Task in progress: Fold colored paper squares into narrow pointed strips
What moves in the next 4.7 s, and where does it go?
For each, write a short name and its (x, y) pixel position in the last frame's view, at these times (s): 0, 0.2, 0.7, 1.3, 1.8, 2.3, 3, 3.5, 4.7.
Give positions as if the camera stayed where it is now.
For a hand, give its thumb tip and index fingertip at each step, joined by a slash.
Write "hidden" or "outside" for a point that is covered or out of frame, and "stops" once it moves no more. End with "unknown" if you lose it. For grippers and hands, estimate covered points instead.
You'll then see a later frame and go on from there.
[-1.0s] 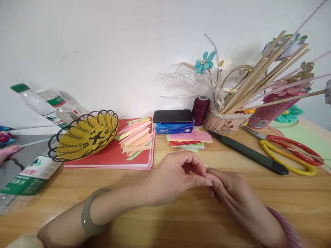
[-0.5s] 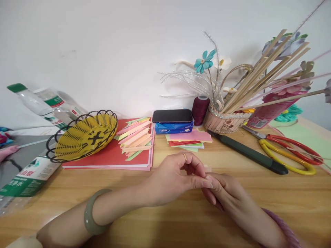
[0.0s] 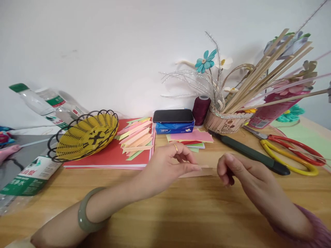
peach folded paper strip: (197, 172) (196, 170) (191, 172) (192, 173) (194, 174) (198, 177) (207, 180) (207, 172) (206, 163)
left hand: (200, 165)/(192, 166) (189, 179)/(200, 175) (173, 192)/(185, 178) (169, 191)/(184, 178) (165, 186)/(174, 181) (189, 173)/(191, 171) (195, 164)/(201, 174) (196, 187)/(199, 181) (197, 180)/(201, 173)
right hand: (222, 157)/(221, 181) (215, 182)/(202, 168) (212, 200)/(198, 174) (195, 206)/(185, 178) (222, 190)/(211, 175) (212, 182)/(208, 184) (222, 187)/(210, 186) (227, 191)/(209, 190) (209, 170)/(211, 177)

